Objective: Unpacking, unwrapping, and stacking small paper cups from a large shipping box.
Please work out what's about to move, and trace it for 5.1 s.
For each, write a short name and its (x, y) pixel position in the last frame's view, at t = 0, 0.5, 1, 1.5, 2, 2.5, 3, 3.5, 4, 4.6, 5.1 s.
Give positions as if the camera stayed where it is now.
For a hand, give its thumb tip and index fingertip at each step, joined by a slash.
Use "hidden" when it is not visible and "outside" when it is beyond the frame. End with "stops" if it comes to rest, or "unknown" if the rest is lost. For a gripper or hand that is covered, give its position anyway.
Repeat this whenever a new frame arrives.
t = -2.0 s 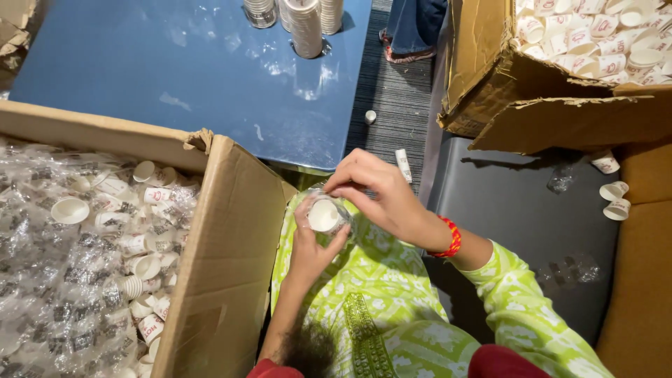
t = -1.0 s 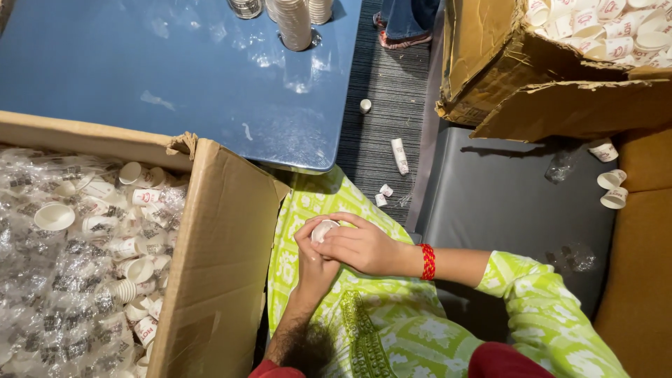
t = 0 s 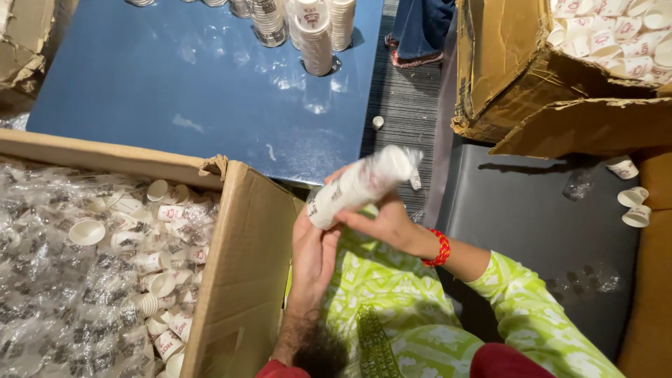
tall plastic-wrapped stack of paper cups: (362, 185) (355, 54) (337, 45) hidden hidden hidden hidden hidden hidden hidden hidden
tall stack of white paper cups: hidden hidden hidden hidden hidden hidden hidden hidden (148, 307) (149, 288) (290, 105)
short stack of paper cups: hidden hidden hidden hidden hidden hidden hidden hidden hidden (121, 360) (239, 180)
left hand: (323, 209)/(326, 193) (344, 196)/(337, 169) (347, 200)/(338, 167) (282, 284)/(271, 262) outside outside outside outside outside (147, 354)/(71, 339) (261, 175)/(217, 159)
right hand: (338, 219)/(337, 182) (339, 76)/(366, 39) (327, 64)/(352, 28) (316, 131)/(316, 101) (129, 292)/(88, 304) outside outside outside (136, 323)/(127, 338) (151, 313)/(90, 343) (274, 131)/(289, 69)

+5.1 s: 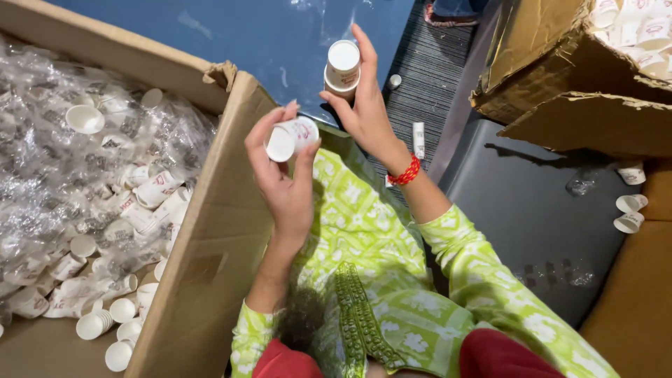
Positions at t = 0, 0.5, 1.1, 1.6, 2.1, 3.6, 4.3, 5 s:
tall stack of white paper cups: (342, 69) (364, 88) (314, 63) (314, 63) (314, 63) (314, 63) (314, 63) (311, 47)
short stack of paper cups: (292, 138) (370, 74) hidden hidden hidden hidden hidden hidden
small bunch of paper cups: hidden hidden hidden hidden (163, 168) (247, 174) (298, 45) hidden
nested bunch of HOT paper cups: hidden hidden hidden hidden hidden (45, 135) (237, 112) (198, 100)
left hand: (314, 137)/(275, 109) (386, 116)/(346, 58) (148, 290)/(88, 273) unknown
right hand: (323, 93)/(362, 31) (347, 117)/(401, 63) (287, 203)/(285, 190) (277, 184)/(276, 175) (274, 183)/(273, 175) (246, 174)/(246, 164) (277, 136)/(287, 114) (293, 51)/(325, 15)

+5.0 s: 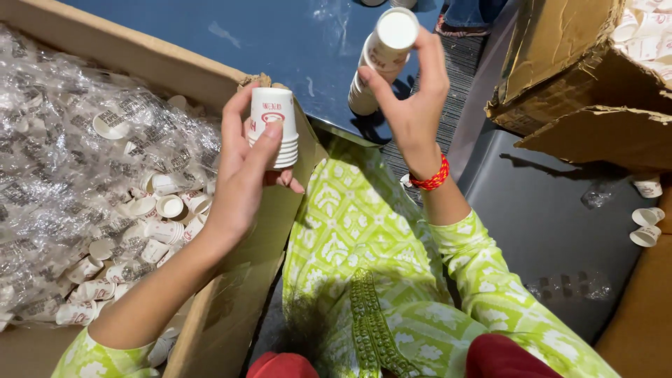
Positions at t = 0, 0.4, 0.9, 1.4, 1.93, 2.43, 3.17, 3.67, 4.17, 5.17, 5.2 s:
tall stack of white paper cups: (378, 67) (368, 77) (368, 77) (368, 77) (368, 77) (368, 77) (368, 77) (368, 77) (368, 77) (387, 147) (383, 158)
clear printed plastic sleeve: hidden hidden hidden hidden hidden hidden hidden (461, 176) (366, 28) (372, 167) (368, 176)
nested bunch of HOT paper cups: (273, 127) (329, 176) (389, 25) (388, 31) hidden hidden hidden hidden hidden hidden hidden
left hand: (272, 125)/(253, 81) (319, 203)/(327, 130) (301, 167)/(300, 118) (304, 171)/(302, 125) (302, 177)/(296, 132) (137, 142)/(101, 118) (146, 106)/(143, 86) unknown
right hand: (361, 72)/(398, 36) (309, 201)/(345, 155) (348, 44)/outside (360, 28)/(387, 21) (392, 4)/outside (323, 102)/(358, 39) (386, 150)/(424, 117) (512, 49)/(509, 1) (428, 2)/(426, 25) (399, 71)/(392, 81) (398, 79)/(392, 90)

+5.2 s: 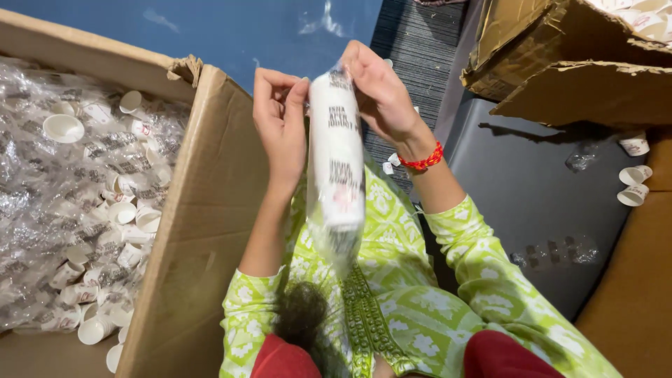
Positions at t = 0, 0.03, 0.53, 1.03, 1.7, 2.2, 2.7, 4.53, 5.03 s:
tall stack of white paper cups: (337, 152) (333, 166) (333, 142) (348, 156) (387, 140) outside hidden hidden hidden
clear printed plastic sleeve: (337, 168) (333, 179) (335, 134) (352, 144) (389, 143) outside hidden hidden hidden
left hand: (302, 81)/(296, 87) (303, 84)/(297, 89) (303, 170)/(279, 99) (369, 181)/(343, 140) (325, 118)/(326, 113) (213, 211)/(202, 201) (166, 226)/(149, 223) unknown
right hand: (352, 62)/(348, 74) (351, 72)/(347, 83) (354, 163)/(354, 168) (360, 178)/(349, 160) (352, 152)/(356, 102) outside outside outside outside

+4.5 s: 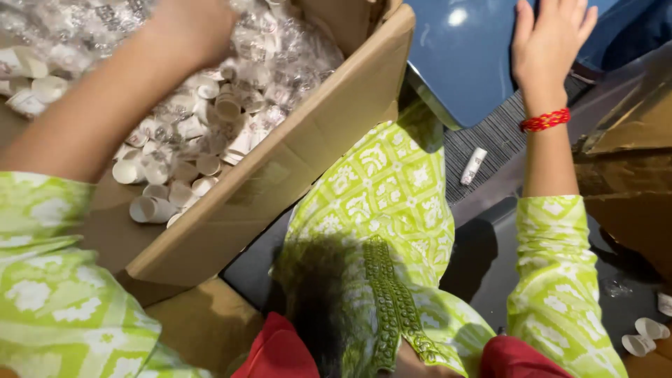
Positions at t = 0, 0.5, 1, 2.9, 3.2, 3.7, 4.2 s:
stack of red-printed paper cups: hidden hidden hidden (231, 24) (244, 17) (302, 65) (482, 37)
right hand: (523, 12)/outside (521, 1)/outside (523, 1)/outside (534, 19)/(547, 4) (508, 31)/outside (315, 62)/(315, 16) (476, 38)/(489, 46)

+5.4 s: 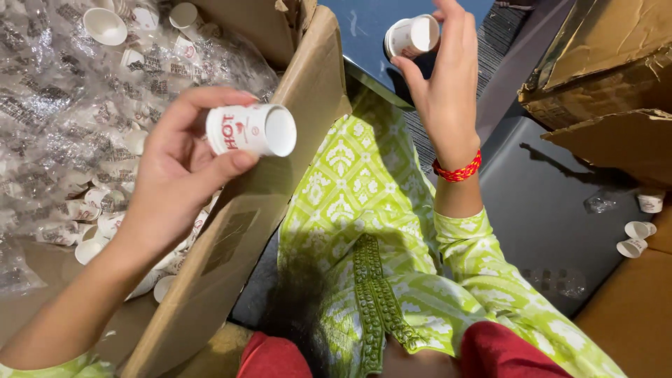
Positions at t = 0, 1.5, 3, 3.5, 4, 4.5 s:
stack of red-printed paper cups: (411, 38) (410, 24) stops
short stack of HOT paper cups: (250, 130) (414, 13) hidden hidden hidden hidden
small bunch of paper cups: hidden (197, 126) (418, 10) stops
short stack of paper cups: hidden hidden hidden hidden (147, 91) (317, 165)
left hand: (246, 155)/(236, 105) (193, 124)/(191, 99) (206, 176)/(212, 143) (233, 171)/(211, 156) (162, 133)/(157, 90) (306, 203)/(302, 139)
right hand: (400, 58)/(442, 7) (421, 51)/(473, 15) (446, 49)/(527, 27) (445, 58)/(526, 30) (430, 86)/(499, 49) (307, 190)/(311, 168)

